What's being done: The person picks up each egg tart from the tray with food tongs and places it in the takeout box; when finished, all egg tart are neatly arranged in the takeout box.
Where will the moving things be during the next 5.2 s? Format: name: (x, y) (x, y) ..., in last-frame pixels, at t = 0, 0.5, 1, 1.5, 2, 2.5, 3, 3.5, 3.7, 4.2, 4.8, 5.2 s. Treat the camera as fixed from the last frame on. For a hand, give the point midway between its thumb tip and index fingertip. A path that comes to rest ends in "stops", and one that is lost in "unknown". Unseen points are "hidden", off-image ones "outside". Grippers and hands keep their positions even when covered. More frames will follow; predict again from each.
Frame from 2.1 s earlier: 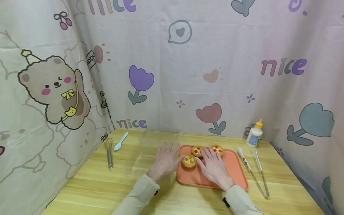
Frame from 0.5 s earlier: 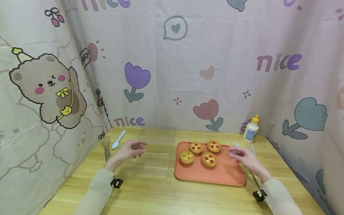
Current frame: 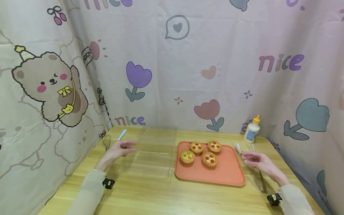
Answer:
metal food tongs with white tips: (254, 167) (254, 167) (254, 167) (251, 165) (252, 164) (250, 160) (244, 151) (240, 152) (239, 151) (234, 153) (232, 158) (231, 160)
left hand: (131, 148) (126, 151) stops
right hand: (242, 159) (252, 166) (253, 171) (253, 171) (254, 170) (251, 163) (248, 157) (244, 159) (245, 158) (241, 159) (241, 163) (240, 164)

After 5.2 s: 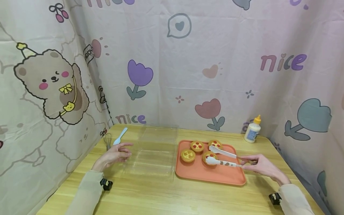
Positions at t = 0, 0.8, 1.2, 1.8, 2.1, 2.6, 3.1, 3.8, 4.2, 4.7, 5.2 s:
metal food tongs with white tips: (232, 159) (231, 162) (230, 161) (228, 158) (226, 155) (219, 154) (208, 153) (201, 149) (195, 148) (187, 150) (180, 151)
egg tart with red topping: (210, 158) (210, 158) (210, 157) (208, 153) (206, 149) (198, 148) (187, 148) (180, 144) (175, 144) (168, 146) (161, 148)
right hand: (240, 164) (239, 167) (238, 165) (237, 162) (235, 161) (227, 159) (217, 157) (207, 153) (201, 152) (192, 153) (184, 155)

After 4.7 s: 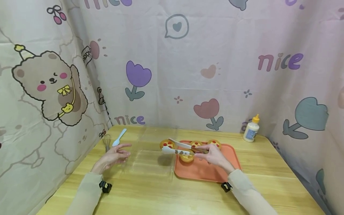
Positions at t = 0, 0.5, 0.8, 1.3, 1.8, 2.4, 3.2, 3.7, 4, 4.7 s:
metal food tongs with white tips: (186, 150) (179, 151) (176, 151) (171, 151) (166, 151) (162, 152) (162, 151) (164, 152) (163, 150) (167, 149)
egg tart with red topping: (167, 146) (160, 148) (158, 148) (153, 149) (148, 150) (145, 152) stops
right hand: (191, 153) (183, 155) (180, 155) (175, 154) (170, 153) (165, 153) (164, 153) (167, 153) (166, 152) (170, 151)

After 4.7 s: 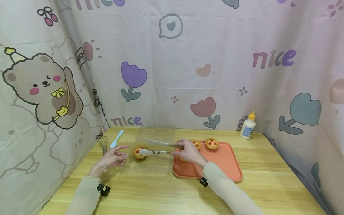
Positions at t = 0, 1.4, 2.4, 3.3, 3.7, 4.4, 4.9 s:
metal food tongs with white tips: (164, 149) (203, 151) (204, 154) (202, 151) (198, 149) (187, 150) (177, 153)
egg tart with yellow topping: (183, 159) (183, 159) (183, 159) (183, 151) (179, 148) (168, 149) (158, 153)
right hand: (168, 151) (209, 153) (210, 156) (208, 154) (205, 152) (193, 153) (183, 155)

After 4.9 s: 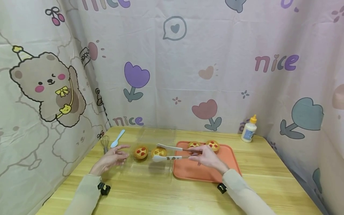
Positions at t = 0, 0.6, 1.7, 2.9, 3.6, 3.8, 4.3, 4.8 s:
metal food tongs with white tips: (178, 153) (169, 158) (162, 159) (165, 159) (168, 156) (172, 154) (186, 148) (198, 147)
egg tart with yellow topping: (159, 153) (151, 159) (144, 163) (141, 165) stops
right hand: (184, 156) (175, 160) (166, 161) (169, 160) (172, 157) (176, 156) (192, 152) (205, 151)

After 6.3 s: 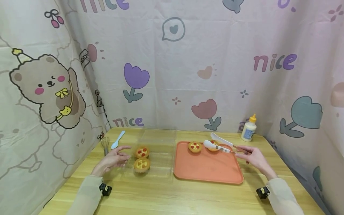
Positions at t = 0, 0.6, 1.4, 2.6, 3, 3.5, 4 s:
metal food tongs with white tips: (227, 147) (229, 148) (229, 150) (225, 148) (223, 147) (217, 147) (208, 148)
egg tart with red topping: (212, 146) (212, 146) (212, 145) (207, 142) (204, 142) (198, 141) (189, 143)
right hand: (235, 151) (236, 152) (235, 155) (232, 152) (229, 152) (223, 151) (214, 153)

